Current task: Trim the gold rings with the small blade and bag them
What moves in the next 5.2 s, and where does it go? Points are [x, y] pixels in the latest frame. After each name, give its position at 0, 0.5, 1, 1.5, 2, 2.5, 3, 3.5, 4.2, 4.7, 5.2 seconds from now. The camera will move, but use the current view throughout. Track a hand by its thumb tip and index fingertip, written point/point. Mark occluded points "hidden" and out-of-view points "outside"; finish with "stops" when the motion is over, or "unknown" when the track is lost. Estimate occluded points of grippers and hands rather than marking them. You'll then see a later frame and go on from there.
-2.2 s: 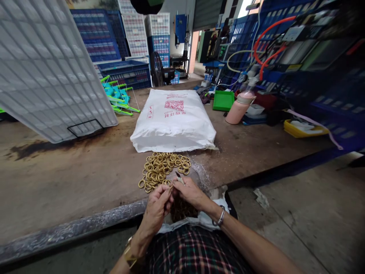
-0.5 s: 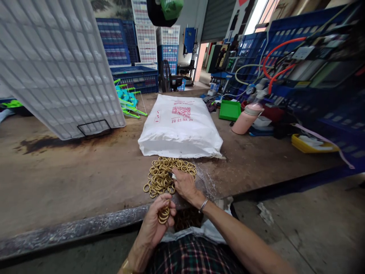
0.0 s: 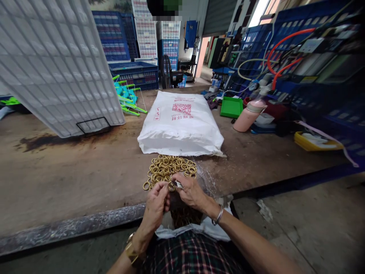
small blade with white handle: [177, 183] [180, 180] [180, 183] [178, 192] [177, 188] [177, 184] [183, 182] [187, 177] [184, 178] [178, 187] [179, 178]
gold ring: [171, 184] [172, 188] [172, 190] [171, 194] [172, 196] hidden hidden hidden hidden hidden hidden
left hand: [168, 184]/[168, 187] [171, 188]/[171, 192] [172, 191]/[171, 197] [170, 193]/[168, 199] [172, 199]/[169, 206] [162, 193]/[163, 191] [168, 189]/[167, 192] [178, 192]/[181, 188] [176, 184]/[177, 190] [174, 182]/[174, 189] [177, 189]/[176, 197]
right hand: [177, 187]/[171, 183] [173, 183]/[176, 191] [173, 185]/[174, 191] [176, 192]/[174, 196] [182, 193]/[177, 192] [177, 188]/[174, 181] [182, 184]/[179, 184] [180, 185]/[180, 185] [178, 180]/[180, 187] [183, 192]/[178, 191] [183, 183]/[179, 181]

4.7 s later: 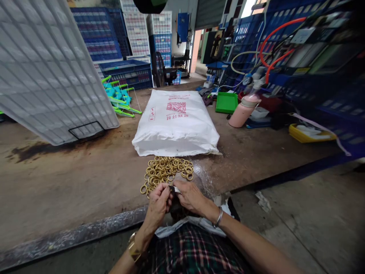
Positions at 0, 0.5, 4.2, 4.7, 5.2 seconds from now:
small blade with white handle: [176, 189] [176, 179] hidden hidden hidden
left hand: [170, 185]/[170, 192] [173, 193]/[173, 199] unknown
right hand: [180, 193]/[175, 193] [180, 184]/[177, 182] unknown

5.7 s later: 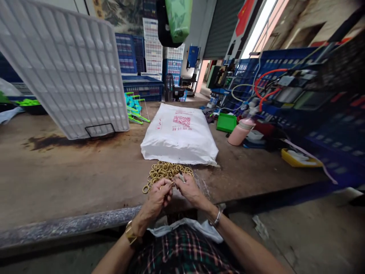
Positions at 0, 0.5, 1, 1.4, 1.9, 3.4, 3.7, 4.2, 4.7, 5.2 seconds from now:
small blade with white handle: [182, 177] [186, 177] [179, 185] [180, 185] [196, 177] [184, 181] [183, 183] [179, 191] [183, 190] [199, 233]
gold ring: hidden hidden hidden hidden [191, 182] [176, 185] [175, 188] [175, 188] [176, 199] hidden
handful of gold rings: hidden [167, 195] [167, 195] [167, 194] [167, 194] hidden hidden hidden hidden [164, 237]
left hand: [172, 182]/[172, 188] [173, 180]/[172, 185] [175, 179]/[173, 186] [176, 182]/[174, 190] [171, 180]/[171, 185] [175, 184]/[177, 189] [176, 186]/[177, 191] [174, 186]/[173, 192] [178, 198]/[175, 206] [176, 225]/[174, 227]
right hand: [174, 178]/[178, 185] [179, 176]/[180, 183] [181, 188]/[176, 189] [184, 189]/[178, 186] [194, 177]/[194, 178] [178, 181]/[179, 191] [176, 183]/[177, 189] [180, 194]/[176, 194] [190, 196]/[185, 194] [195, 234]/[188, 229]

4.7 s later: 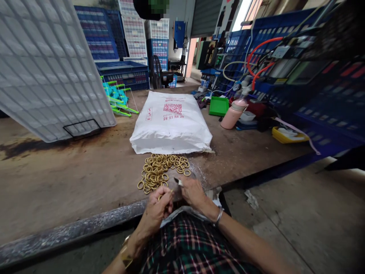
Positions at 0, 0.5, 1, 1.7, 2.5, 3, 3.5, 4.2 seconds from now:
small blade with white handle: [179, 181] [198, 219] [206, 221] [190, 170] [190, 176] [189, 179] [181, 190] [184, 172]
handful of gold rings: hidden [163, 230] [178, 217] hidden hidden hidden hidden hidden
gold ring: hidden hidden hidden [186, 172] [182, 187] [179, 187] [177, 189] hidden
left hand: [173, 192]/[171, 200] [174, 216]/[172, 218] [181, 208]/[180, 206] [187, 217]/[187, 223] [181, 191]/[185, 189] [180, 189]/[180, 194] [178, 188]/[177, 194] [182, 195]/[184, 203]
right hand: [186, 186]/[181, 184] [194, 220]/[187, 217] [200, 217]/[194, 219] [189, 172]/[189, 170] [183, 182]/[183, 184] [182, 181]/[182, 188] [184, 193]/[180, 194] [184, 174]/[183, 171]

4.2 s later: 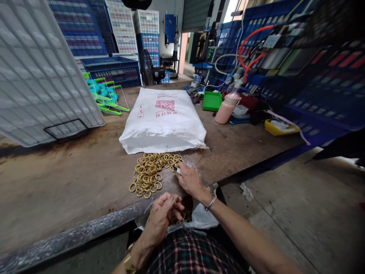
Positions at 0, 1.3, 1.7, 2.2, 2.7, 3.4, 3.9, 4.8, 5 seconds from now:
small blade with white handle: [178, 170] [174, 179] [174, 179] [170, 190] [180, 168] [181, 167] [172, 181] [169, 189] [168, 187]
gold ring: hidden [167, 187] [168, 189] [164, 190] [170, 193] [161, 201] hidden hidden hidden
gold ring: hidden hidden hidden hidden hidden [175, 168] [163, 184] [163, 188] [163, 188]
left hand: [175, 195]/[178, 203] [167, 189]/[168, 194] [167, 189]/[169, 198] [164, 187]/[165, 197] [168, 192]/[169, 200] [165, 186]/[165, 189] [163, 184]/[164, 189] [163, 187]/[162, 195] [163, 187]/[162, 195]
right hand: [178, 173]/[177, 169] [168, 183]/[172, 190] [167, 181]/[170, 191] [174, 194]/[170, 194] [181, 171]/[178, 168] [177, 166]/[176, 165] [165, 181]/[168, 185] [172, 193]/[167, 193] [172, 192]/[167, 190]

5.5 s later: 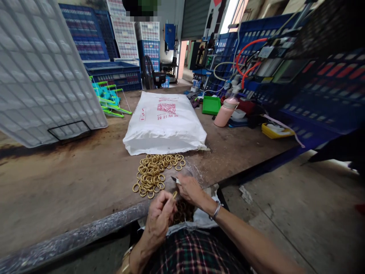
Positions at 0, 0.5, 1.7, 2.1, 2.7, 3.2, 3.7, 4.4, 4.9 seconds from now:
small blade with white handle: [177, 180] [180, 168] [181, 181] [181, 180] [177, 189] [183, 172] [185, 162] [176, 180] [177, 180]
left hand: [172, 194]/[171, 204] [165, 191]/[167, 193] [176, 187]/[174, 192] [175, 188]/[174, 195] [170, 186]/[171, 194] [175, 191]/[177, 200] [168, 188]/[169, 193] [170, 193]/[173, 186] [169, 189]/[168, 193]
right hand: [180, 184]/[176, 182] [179, 169]/[179, 166] [174, 183]/[177, 190] [174, 183]/[177, 191] [177, 192]/[173, 194] [185, 175]/[181, 174] [185, 164]/[184, 163] [171, 189]/[170, 188] [168, 183]/[171, 190]

